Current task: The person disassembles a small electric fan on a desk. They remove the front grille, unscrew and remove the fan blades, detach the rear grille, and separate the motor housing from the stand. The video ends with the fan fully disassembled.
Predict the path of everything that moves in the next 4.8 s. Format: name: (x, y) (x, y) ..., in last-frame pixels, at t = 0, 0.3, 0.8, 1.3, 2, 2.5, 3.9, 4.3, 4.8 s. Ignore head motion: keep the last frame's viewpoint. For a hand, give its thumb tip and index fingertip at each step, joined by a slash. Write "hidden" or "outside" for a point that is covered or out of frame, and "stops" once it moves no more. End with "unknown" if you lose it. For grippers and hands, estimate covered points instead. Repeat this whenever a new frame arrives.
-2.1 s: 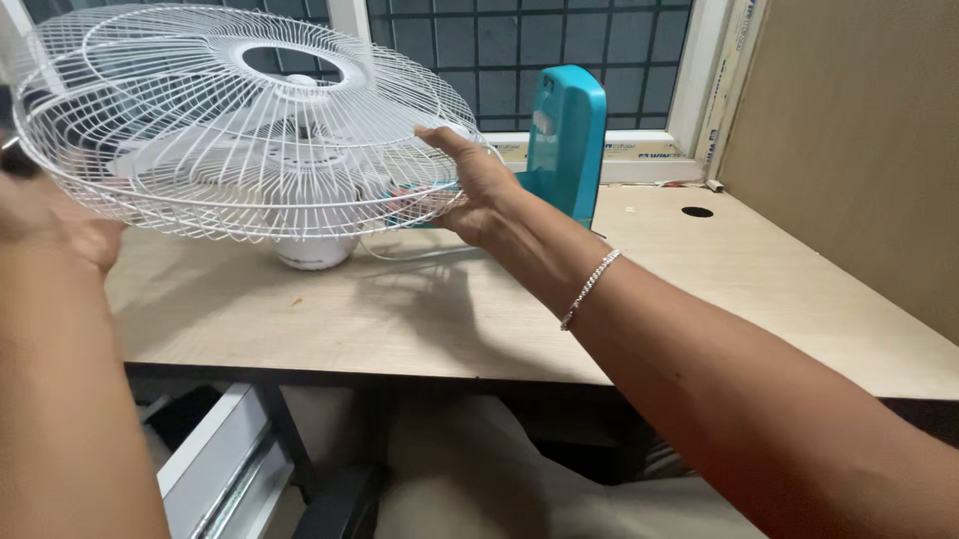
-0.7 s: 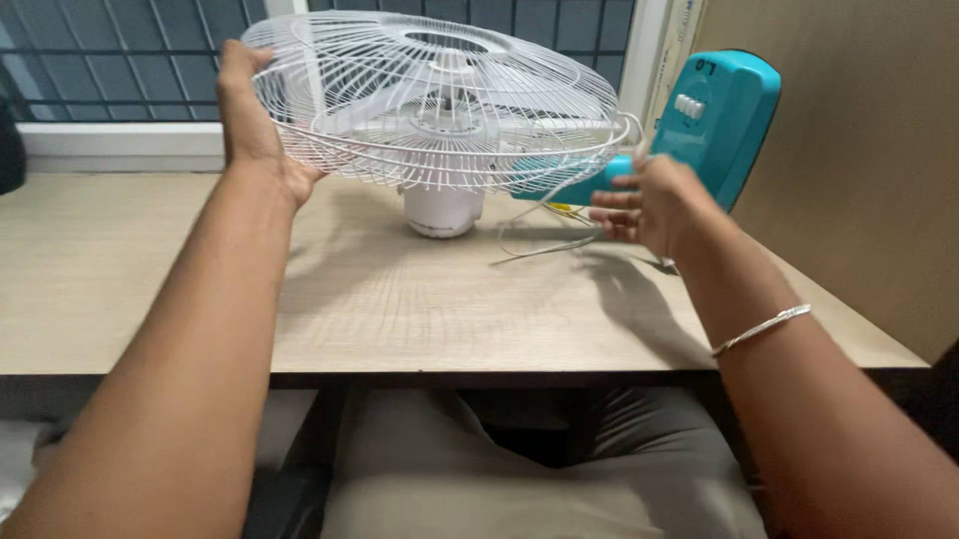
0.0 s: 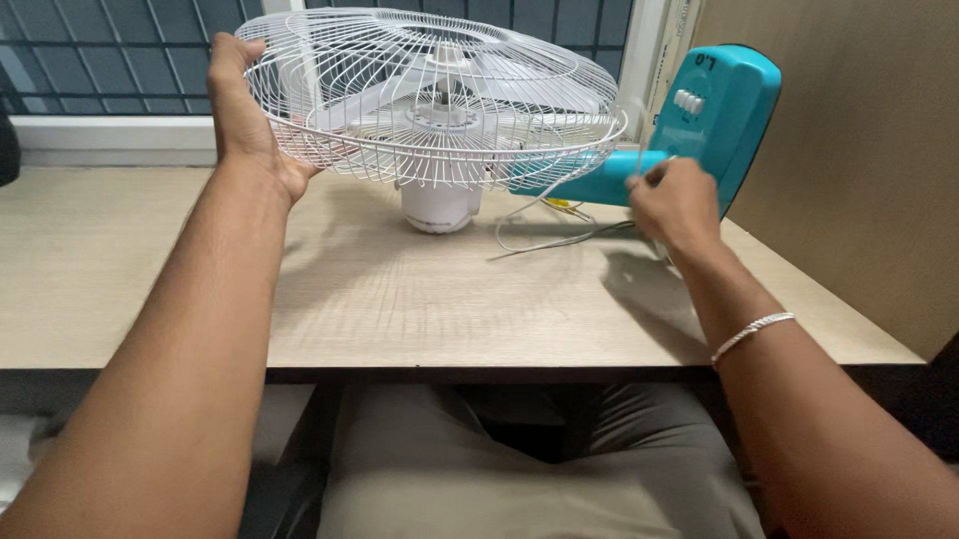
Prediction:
white power cord with plug: (562, 237) (557, 230) (556, 226) (554, 232) (551, 241) (551, 237) (762, 284) (702, 303) (671, 282)
left hand: (254, 41)/(310, 41) (246, 40)/(304, 35) (238, 43)/(289, 40) (261, 32)/(298, 56) (259, 51)/(293, 65) (261, 53)/(297, 69) (259, 52)/(291, 69) (259, 60)/(281, 77) (254, 66)/(275, 82)
right hand: (627, 176)/(643, 181) (685, 66)/(673, 90) (590, 64)/(599, 99) (601, 39)/(618, 66) outside (658, 69)/(647, 83) (774, 250)/(796, 227) (657, 211)/(718, 148) (750, 206)/(758, 202)

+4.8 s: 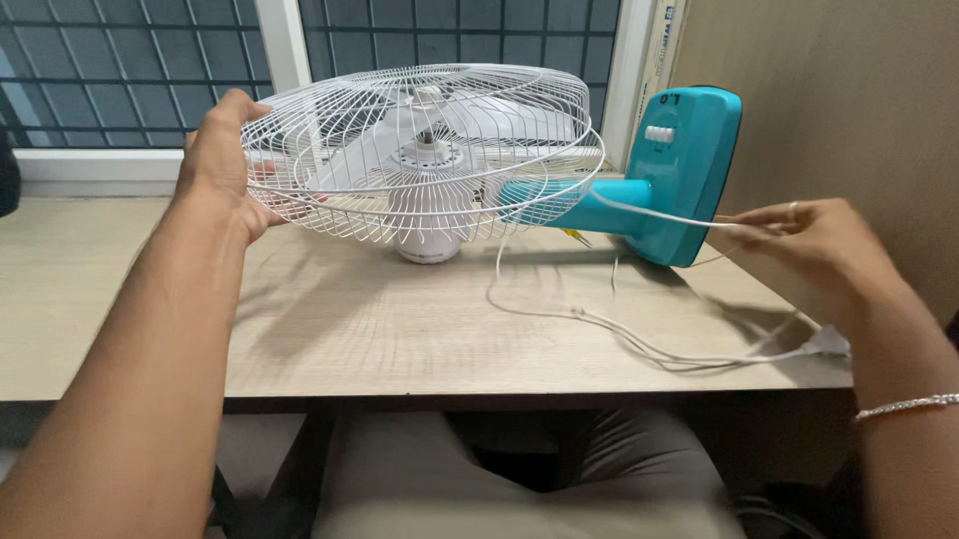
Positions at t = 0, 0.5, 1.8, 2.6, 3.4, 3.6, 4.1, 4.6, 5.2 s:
white wire front grille: (418, 120) (411, 126) (439, 143) (446, 138) (465, 137) (460, 141) (454, 145) (445, 152) (446, 153)
teal and white desk fan: (502, 198) (504, 200) (513, 187) (510, 176) (520, 186) (520, 193) (512, 197) (508, 201) (510, 205)
translucent three-blade propeller: (429, 117) (433, 123) (457, 132) (460, 122) (466, 127) (463, 137) (452, 142) stops
white blade cap nut: (427, 96) (433, 101) (461, 119) (466, 115) (474, 119) (471, 127) (458, 132) stops
white power cord with plug: (659, 307) (649, 342) (663, 334) (647, 239) (593, 279) stops
yellow screwdriver: (575, 235) (575, 235) (575, 235) (575, 235) (575, 235) (575, 235) (565, 244) (627, 211) (662, 259)
left hand: (258, 105)/(278, 118) (263, 122)/(239, 135) (316, 174)/(286, 160) (345, 179)/(312, 166) (356, 170)/(324, 156) (347, 180)/(314, 167) (345, 189)/(308, 181) (339, 196)/(301, 187) (339, 194)/(283, 181)
right hand: (732, 234)/(740, 230) (703, 233)/(734, 205) (628, 236)/(638, 237) (681, 267)/(666, 256) (587, 248)/(585, 232) (594, 250)/(595, 241) (599, 252)/(603, 247) (667, 207)/(665, 216) (682, 228)/(696, 213)

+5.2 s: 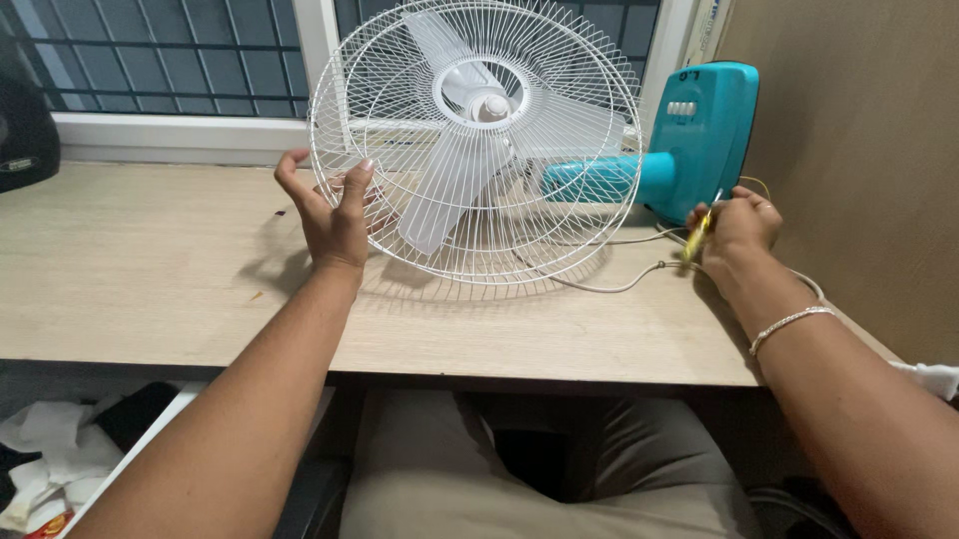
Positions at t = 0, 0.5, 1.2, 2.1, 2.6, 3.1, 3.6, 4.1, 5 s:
white wire front grille: (477, 123) (469, 121) (471, 120) (478, 129) (487, 125) (464, 39) outside outside outside
yellow screwdriver: (697, 238) (653, 225) (651, 231) (653, 230) (661, 225) (654, 180) (559, 64) (447, 49) (292, 248)
left hand: (365, 165)/(307, 150) (357, 164)/(310, 156) (361, 160)/(311, 151) (325, 146)/(321, 152) (344, 161)/(319, 155) (257, 48)/(291, 107) outside outside outside
right hand: (716, 207)/(731, 191) (648, 202)/(650, 202) (655, 166)/(635, 178) (643, 171)/(642, 177) (663, 160)/(658, 168) (697, 93)/(651, 97) outside (380, 49)/(381, 46) (258, 176)/(263, 166)

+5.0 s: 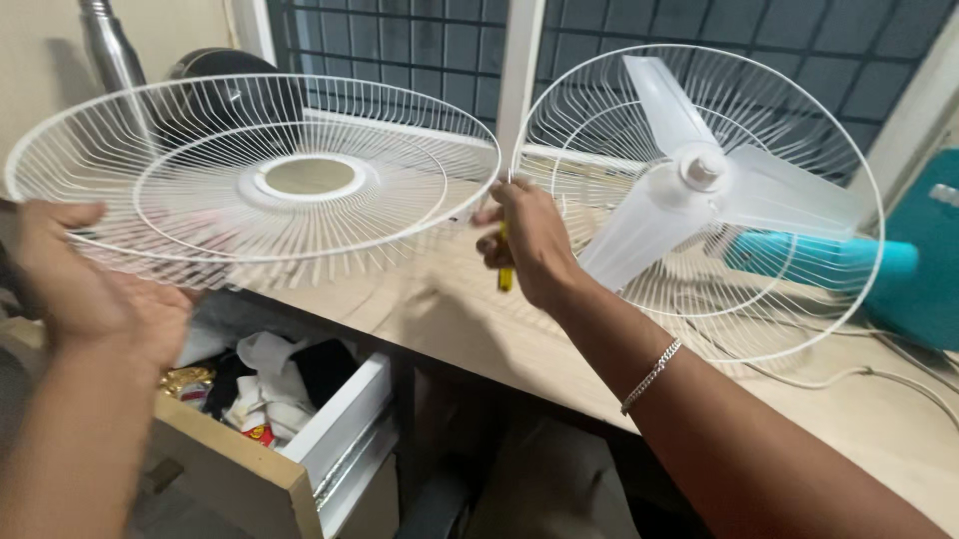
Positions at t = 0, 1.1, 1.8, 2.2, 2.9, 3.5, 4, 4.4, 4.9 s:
white wire front grille: (270, 180) (348, 223) (365, 230) stops
teal and white desk fan: (730, 247) (730, 247) (730, 247) (730, 247) (743, 245) (745, 243) (744, 244) (743, 240) (746, 227)
translucent three-blade propeller: (694, 180) (694, 180) (694, 180) (694, 180) (701, 180) (703, 178) (703, 177) (700, 169) (705, 150)
white blade cap nut: (703, 169) (703, 169) (703, 169) (703, 169) (705, 167) (708, 163) (708, 162) (704, 152) (710, 131)
white power cord with plug: (866, 371) (866, 371) (866, 371) (866, 371) (866, 371) outside outside outside outside
yellow screwdriver: (505, 262) (473, 286) (598, 261) outside outside outside stops
left hand: (95, 215)/(130, 219) (228, 229)/(243, 264) (309, 206)/(278, 207) (647, 247)/(640, 241) (744, 374)/(764, 353) (753, 379)/(758, 353) (758, 377)/(744, 378) (763, 357)/(755, 355) (783, 298)/(773, 303)
right hand: (498, 192)/(497, 182) (478, 238)/(477, 256) (579, 274)/(574, 237) outside outside outside outside outside outside

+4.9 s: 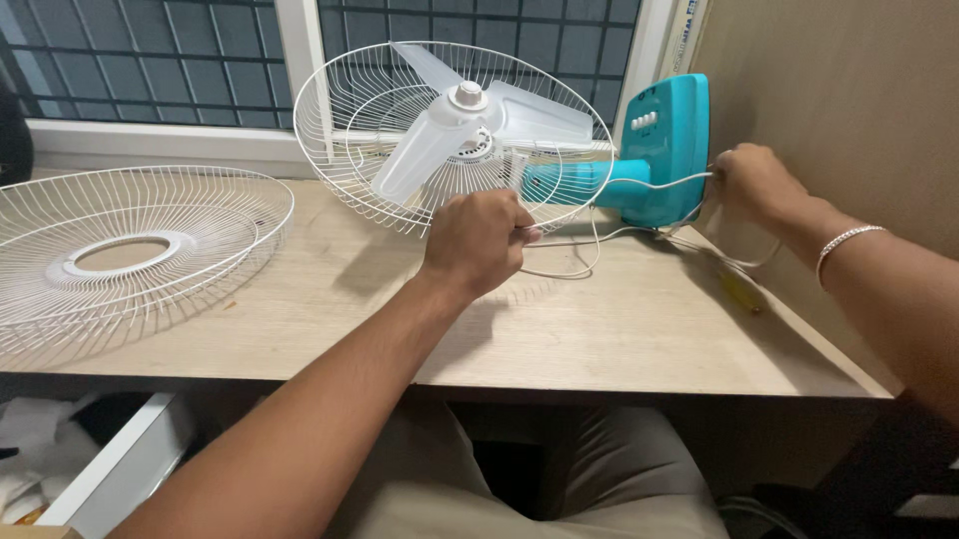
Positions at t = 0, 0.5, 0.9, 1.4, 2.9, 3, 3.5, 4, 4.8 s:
teal and white desk fan: (524, 177) (524, 179) (524, 181) (527, 181) (530, 182) (527, 182) (530, 186) (527, 189) (533, 197)
translucent three-blade propeller: (465, 112) (467, 114) (465, 114) (468, 116) (470, 121) (467, 122) (470, 129) (465, 139) (481, 143)
white blade cap nut: (469, 94) (471, 96) (470, 97) (473, 98) (475, 106) (471, 106) (475, 114) (470, 124) (487, 131)
white power cord with plug: (659, 228) (661, 238) (666, 241) (683, 231) (714, 262) stops
left hand: (534, 231)/(529, 237) (533, 235)/(530, 238) (532, 243)/(525, 244) (535, 248)/(530, 247) (535, 260)/(528, 259) (532, 265)/(525, 265) (537, 286)/(532, 283) (541, 305)/(525, 296) (463, 196)/(426, 162)
right hand: (713, 190)/(716, 184) (724, 218)/(728, 209) (719, 186)/(710, 179) (726, 141)/(716, 138) (709, 205)/(697, 208) (730, 209)/(741, 217) (705, 256)/(706, 266) (643, 204)/(668, 223) (521, 277)/(544, 286)

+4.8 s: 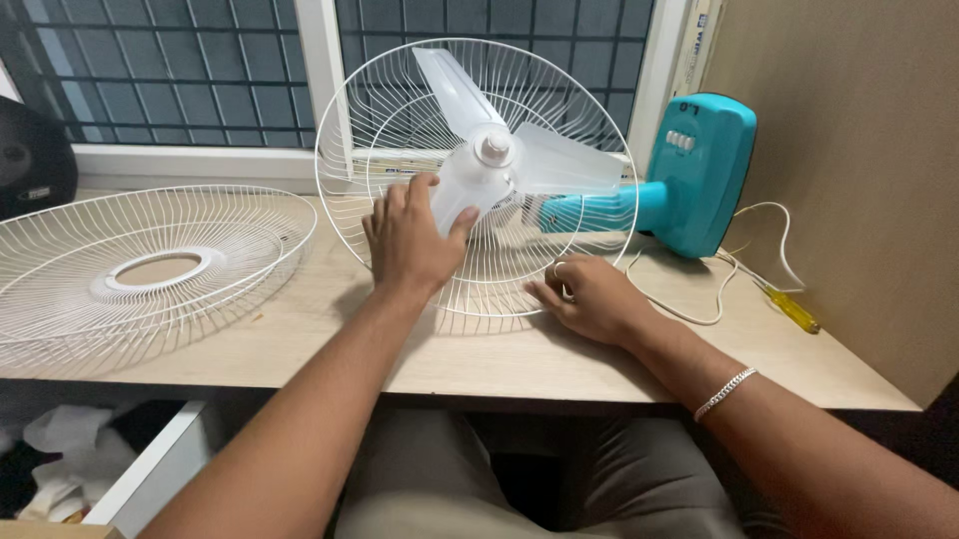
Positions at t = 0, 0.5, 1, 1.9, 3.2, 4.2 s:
translucent three-blade propeller: (489, 159) (481, 159) (482, 163) (490, 170) (489, 174) (490, 178)
left hand: (470, 211)/(434, 178) (472, 251)/(451, 251) (479, 265)/(455, 254) (482, 207)/(461, 198) (491, 224)/(487, 241) (487, 225)/(481, 243)
right hand: (528, 290)/(551, 299) (532, 274)/(553, 289) (537, 237)/(571, 276) (506, 158)/(511, 127) (509, 162)/(480, 144) (497, 167)/(473, 149)

